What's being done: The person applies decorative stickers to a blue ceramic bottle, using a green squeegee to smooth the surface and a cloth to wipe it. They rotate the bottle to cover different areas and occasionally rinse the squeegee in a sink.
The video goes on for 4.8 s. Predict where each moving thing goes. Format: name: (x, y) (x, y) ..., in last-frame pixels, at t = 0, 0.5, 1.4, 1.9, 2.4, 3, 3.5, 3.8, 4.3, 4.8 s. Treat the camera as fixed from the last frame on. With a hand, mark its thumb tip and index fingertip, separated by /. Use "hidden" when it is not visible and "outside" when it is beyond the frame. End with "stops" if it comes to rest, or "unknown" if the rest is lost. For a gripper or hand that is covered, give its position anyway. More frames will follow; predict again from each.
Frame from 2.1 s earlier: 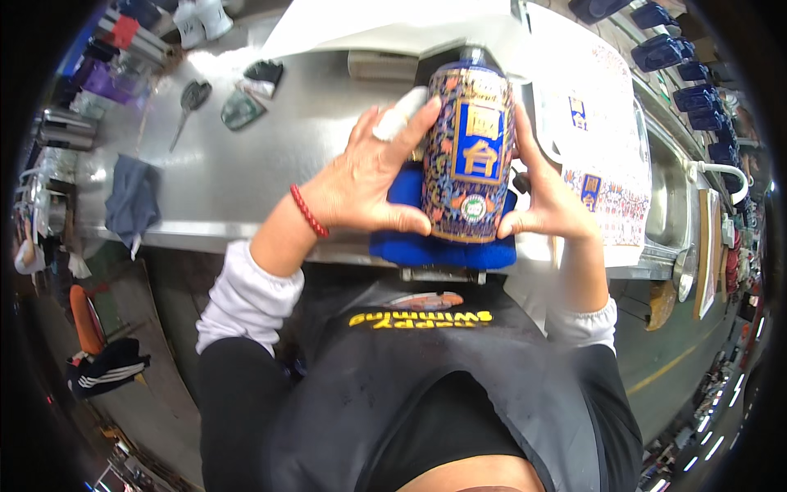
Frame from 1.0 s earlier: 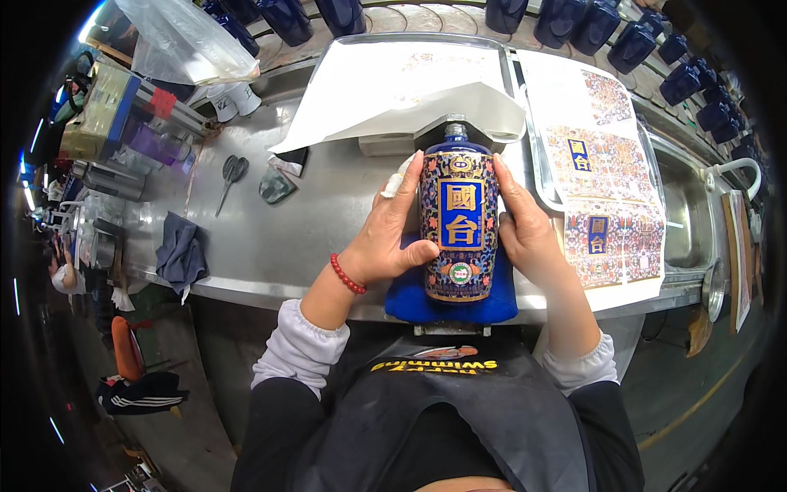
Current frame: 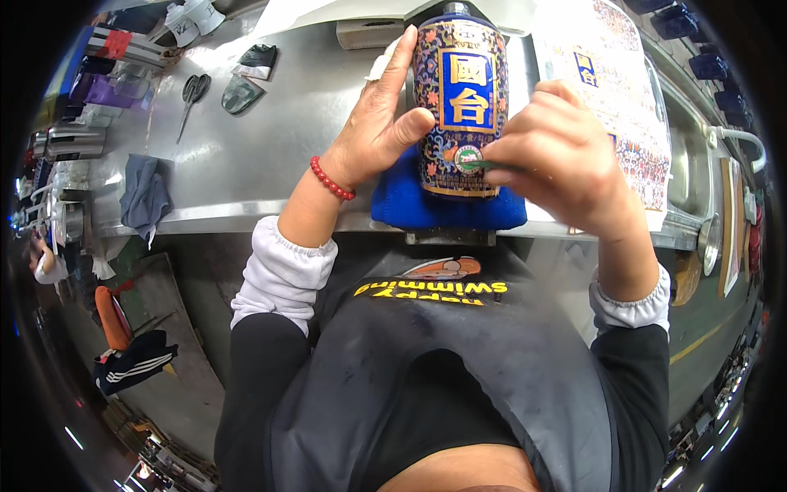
blue ceramic bottle with floral decal: (460, 105) (463, 106) (464, 93) (463, 98) (463, 91) (461, 94) (475, 92) (487, 97) stops
green squeegee: (498, 165) (478, 143) (516, 112) (538, 121) (523, 121) (502, 73) (527, 110) stops
left hand: (435, 126)/(406, 28) (447, 182)/(418, 43) (451, 212)/(482, 180) (468, 197)/(421, 95) (459, 191)/(505, 155) (469, 192)/(459, 93) (489, 205)/(439, 52) (517, 173)/(493, 32) (525, 133)/(486, 17) (521, 144)/(481, 24)
right hand: (499, 176)/(501, 153) (492, 151)/(485, 128) (513, 80)/(513, 81) (550, 93)/(542, 93) (532, 99)/(520, 88) (499, 53)/(505, 42) (530, 89)/(522, 81) (529, 93)/(521, 84) stops

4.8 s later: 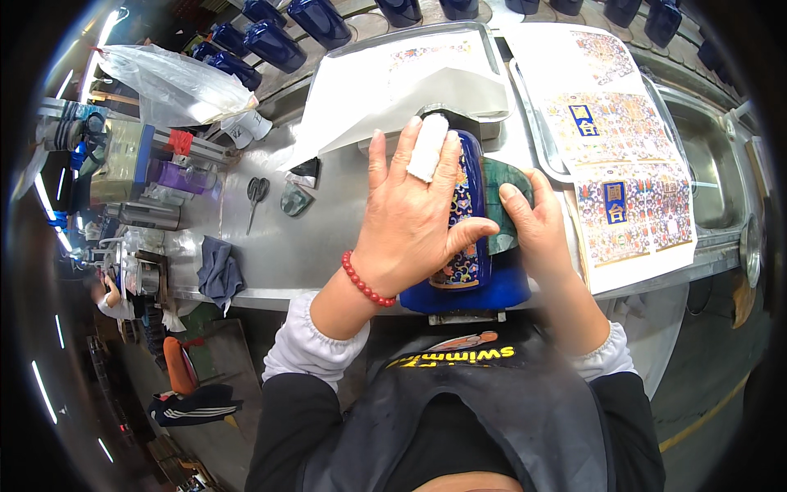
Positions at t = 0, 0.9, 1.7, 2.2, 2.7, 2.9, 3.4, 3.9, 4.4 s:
blue ceramic bottle with floral decal: (462, 204) (442, 202) (446, 198) (451, 202) (453, 204) (453, 203) (450, 203) (445, 207) (441, 205)
green squeegee: (503, 202) (482, 233) (517, 232) (514, 200) (470, 308) (477, 165) (507, 185) (473, 177) (491, 155)
left hand: (494, 236)/(446, 140) (466, 279)/(429, 202) (468, 281)/(506, 258) (462, 274)/(411, 208) (473, 277)/(411, 200) (470, 285)/(415, 204) (465, 285)/(433, 185) (456, 286)/(427, 186) (442, 228)/(409, 149)
right hand: (505, 188)/(501, 177) (483, 222)/(485, 196) (519, 227)/(519, 207) (514, 214)/(516, 202) (483, 293)/(459, 292) (484, 180)/(472, 159) (499, 196)/(496, 175) (477, 162)/(462, 134) (488, 144)/(479, 112)

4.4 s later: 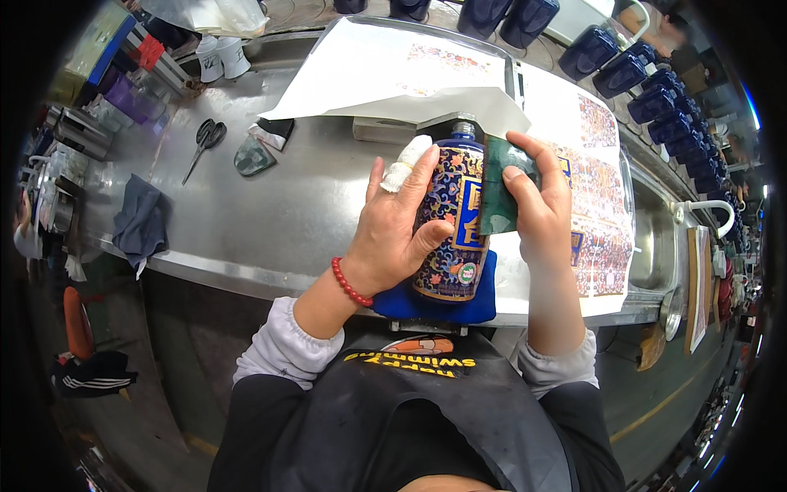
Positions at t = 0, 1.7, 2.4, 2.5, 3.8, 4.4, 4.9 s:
green squeegee: (505, 182) (477, 157) (513, 254) (512, 256) (503, 258) (498, 268) (493, 273)
left hand: (456, 239)/(430, 147) (438, 301)/(406, 202) (445, 305)/(408, 199) (447, 307)/(407, 198) (491, 319)/(464, 224) (487, 284)/(428, 174) (482, 237)/(425, 147)
right hand: (509, 172)/(507, 140) (490, 172)/(486, 152) (511, 245)/(509, 235) (514, 247)/(509, 240) (505, 262)/(513, 223) stops

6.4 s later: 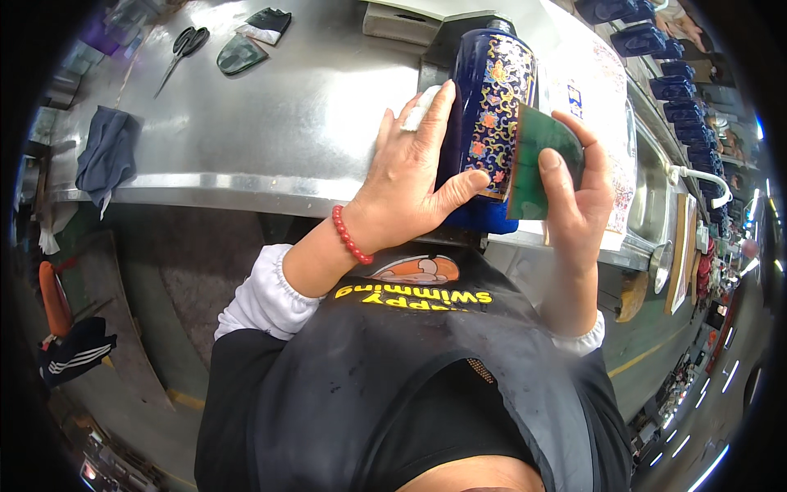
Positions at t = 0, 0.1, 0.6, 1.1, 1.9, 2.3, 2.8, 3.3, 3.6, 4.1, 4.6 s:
blue ceramic bottle with floral decal: (489, 114) (487, 113) (489, 110) (490, 103) (481, 111) (480, 109) (475, 108) (477, 106) (475, 107) (476, 113) (472, 102)
green squeegee: (539, 160) (532, 170) (500, 172) (462, 165) (478, 242) (479, 238) (528, 184) (510, 184) (503, 188) (501, 114) (497, 157)
left hand: (484, 194)/(445, 87) (483, 188)/(446, 87) (465, 182)/(443, 86) (425, 191)/(435, 103) (461, 197)/(431, 101) (467, 183)/(435, 92) (461, 196)/(439, 97) (463, 196)/(461, 99) (451, 194)/(465, 93) (464, 196)/(465, 94) (463, 202)/(437, 96)
right hand: (540, 150)/(549, 114) (535, 161)/(546, 120) (503, 160)/(504, 115) (480, 166)/(476, 119) (500, 246)/(493, 233) (491, 245)/(492, 228) (522, 170)/(519, 157) (517, 169)/(515, 160) (508, 173)/(504, 164) (512, 91)/(510, 75) (518, 130)/(519, 115)

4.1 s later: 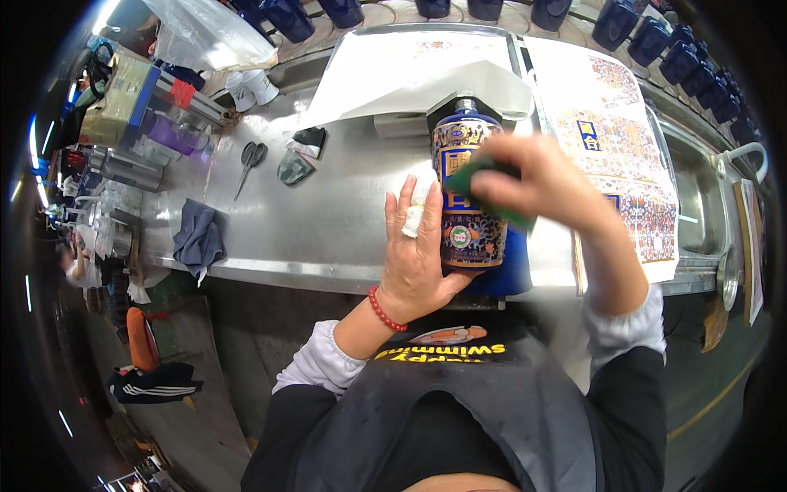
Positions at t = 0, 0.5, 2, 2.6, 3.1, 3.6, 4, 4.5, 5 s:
blue ceramic bottle with floral decal: (469, 191) (465, 181) (471, 189) (470, 192) (470, 192) (470, 192) (470, 192) (470, 188) (478, 212)
green squeegee: (482, 187) (484, 229) (513, 238) (539, 216) (524, 234) (565, 241) (567, 235) hidden hidden
grey-blue cloth: (198, 236) (198, 236) (198, 236) (189, 250) (244, 151) (452, 155) (472, 201) (375, 197) (420, 127)
left hand: (478, 264)/(440, 183) (477, 270)/(430, 187) (488, 253)/(448, 141) (223, 197)/(201, 201) (244, 157)/(236, 137) (488, 220)/(506, 192) (454, 281)/(473, 252) (446, 258)/(462, 210) (489, 155)/(502, 139)
right hand: (484, 164)/(483, 148) (492, 199)/(498, 183) (512, 221)/(516, 212) (543, 212)/(536, 199) (525, 220)/(523, 208) (566, 223)/(564, 209) (575, 222)/(573, 203) (497, 269)/(524, 197) (490, 267)/(519, 200)

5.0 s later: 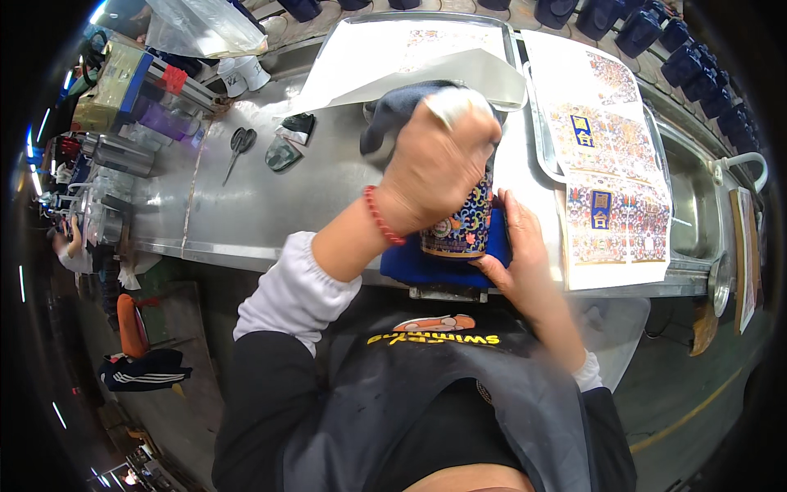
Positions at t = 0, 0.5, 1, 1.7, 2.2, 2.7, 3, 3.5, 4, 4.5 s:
blue ceramic bottle with floral decal: (464, 203) (468, 138) (465, 122) (465, 162) (465, 179) (462, 160) (458, 175) (458, 178) (457, 177) (453, 169)
green squeegee: hidden hidden hidden hidden (507, 236) (507, 236) (507, 236) (495, 232) (475, 241) (538, 207)
grey-blue cloth: (400, 113) (419, 145) (413, 138) (417, 173) (384, 137) (414, 184) (389, 187) (314, 208) stops
left hand: (475, 144)/(488, 128) (482, 218)/(497, 201) (464, 205)/(481, 197) (465, 259)/(478, 248) (473, 160)/(475, 149) (467, 254)/(474, 245) (422, 251)/(419, 236) (444, 250)/(421, 178) (454, 254)/(418, 174) (491, 275)/(480, 173)
right hand: (475, 259)/(507, 192) (478, 257)/(505, 192) (476, 254)/(508, 190) (480, 257)/(513, 190) (477, 253)/(509, 192) (477, 252)/(510, 188) (481, 252)/(511, 190) (500, 247)/(499, 237) (484, 276)/(469, 265) (537, 188)/(536, 181)

